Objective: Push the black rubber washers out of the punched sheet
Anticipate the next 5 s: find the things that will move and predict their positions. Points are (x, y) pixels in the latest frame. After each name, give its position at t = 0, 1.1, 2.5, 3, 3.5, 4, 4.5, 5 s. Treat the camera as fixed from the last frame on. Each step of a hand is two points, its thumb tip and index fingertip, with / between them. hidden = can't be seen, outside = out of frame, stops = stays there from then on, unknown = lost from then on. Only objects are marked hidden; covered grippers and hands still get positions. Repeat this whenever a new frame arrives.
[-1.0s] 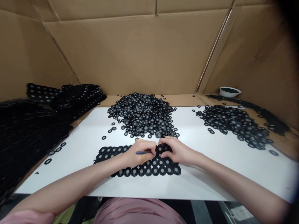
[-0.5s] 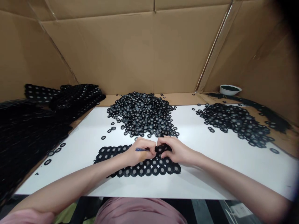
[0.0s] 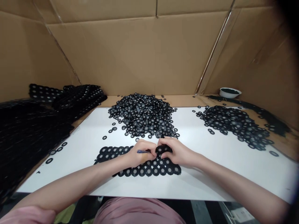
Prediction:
small blue hand tool: (143, 151) (141, 157) (139, 155) (143, 165) (143, 164) (146, 165) (143, 166) (145, 168)
left hand: (157, 156)/(153, 160) (157, 164)/(152, 167) (156, 166)/(149, 166) (159, 172)/(153, 175) (158, 172)/(153, 175) (160, 174)/(155, 176) (159, 172)/(154, 177) (160, 175)/(154, 179)
right hand: (163, 154)/(160, 152) (162, 165)/(160, 152) (166, 175)/(158, 152) stops

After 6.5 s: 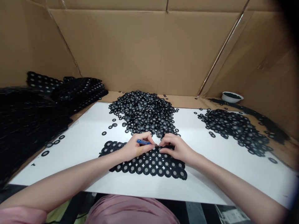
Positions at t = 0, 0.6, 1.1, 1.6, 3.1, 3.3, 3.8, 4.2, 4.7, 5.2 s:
small blue hand tool: (145, 142) (145, 144) (148, 139) (149, 136) (153, 138) stops
left hand: (154, 147)/(152, 147) (154, 147)/(153, 149) (156, 145)/(154, 131) (156, 144)/(148, 128) (152, 140)/(151, 130) (153, 138)/(150, 128) (152, 139)/(148, 130) (153, 139)/(148, 129) (154, 141)/(149, 132) (154, 141)/(150, 129)

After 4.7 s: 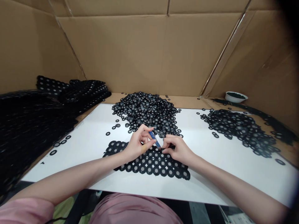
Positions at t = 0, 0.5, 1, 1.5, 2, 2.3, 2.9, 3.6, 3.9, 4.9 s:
small blue hand tool: (155, 139) (154, 139) (155, 138) (143, 126) (153, 143) (153, 143) (156, 148) (158, 146) (156, 143) (157, 146)
left hand: (156, 141)/(152, 132) (157, 141)/(153, 129) (157, 140)/(156, 137) (145, 125)/(142, 123) (156, 145)/(153, 143) (155, 144)/(153, 142) (158, 151)/(158, 149) (160, 149)/(160, 150) (159, 146)/(160, 147) (160, 147)/(159, 149)
right hand: (165, 150)/(168, 152) (164, 149)/(168, 151) (164, 150)/(168, 151) (164, 150)/(167, 151) (165, 160)/(164, 151) (164, 160)/(164, 151) (164, 160)/(164, 151) (164, 159)/(166, 152) (164, 159)/(165, 152) (163, 164)/(163, 150)

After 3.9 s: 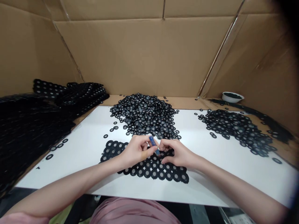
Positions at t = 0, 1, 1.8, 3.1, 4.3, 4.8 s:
black punched rubber sheet: (144, 162) (144, 162) (146, 155) stops
small blue hand tool: (154, 145) (155, 148) (151, 144) (153, 147) (154, 149) (147, 139)
left hand: (157, 148)/(158, 148) (158, 149)/(157, 151) (155, 144)/(155, 144) (157, 148)/(156, 150) (159, 152)/(158, 152) (151, 139)/(150, 138)
right hand: (162, 161)/(164, 153) (161, 166)/(162, 152) (161, 163)/(161, 147) (161, 163)/(160, 148) (160, 170)/(160, 145) (161, 170)/(159, 147)

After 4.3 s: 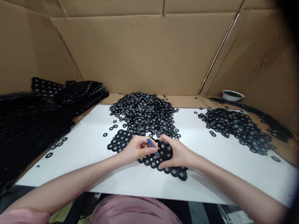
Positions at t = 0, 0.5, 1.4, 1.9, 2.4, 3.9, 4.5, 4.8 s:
small blue hand tool: (154, 148) (146, 138) (152, 153) (153, 153) (153, 155) (154, 157) (151, 157) (151, 155)
left hand: (159, 150)/(157, 151) (151, 138)/(149, 137) (156, 156)/(157, 157) (157, 156)/(156, 157) (157, 159)/(157, 159) (158, 161)/(157, 161) (156, 160)/(156, 160) (157, 159)/(157, 159)
right hand: (159, 169)/(159, 144) (161, 169)/(158, 146) (162, 168)/(158, 147) (162, 169)/(157, 148) (162, 171)/(158, 150) (163, 173)/(158, 148) (162, 172)/(156, 146) (162, 172)/(156, 145)

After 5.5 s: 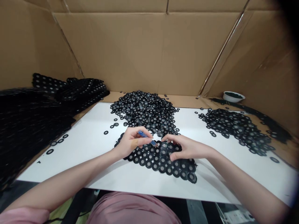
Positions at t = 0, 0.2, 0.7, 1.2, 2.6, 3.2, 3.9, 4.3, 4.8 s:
small blue hand tool: (147, 138) (149, 139) (151, 140) (154, 138) (157, 136) (154, 137) (156, 140) stops
left hand: (152, 140)/(150, 139) (153, 140)/(153, 140) (155, 141)/(155, 141) (158, 139)/(157, 139) (162, 140)/(161, 140) (160, 141)/(158, 139) (160, 143)/(159, 143) (160, 144)/(159, 144) (161, 146)/(159, 146)
right hand: (168, 158)/(162, 144) (165, 146)/(163, 145) (164, 147)/(159, 141) (166, 147)/(160, 140) (162, 155)/(161, 142) stops

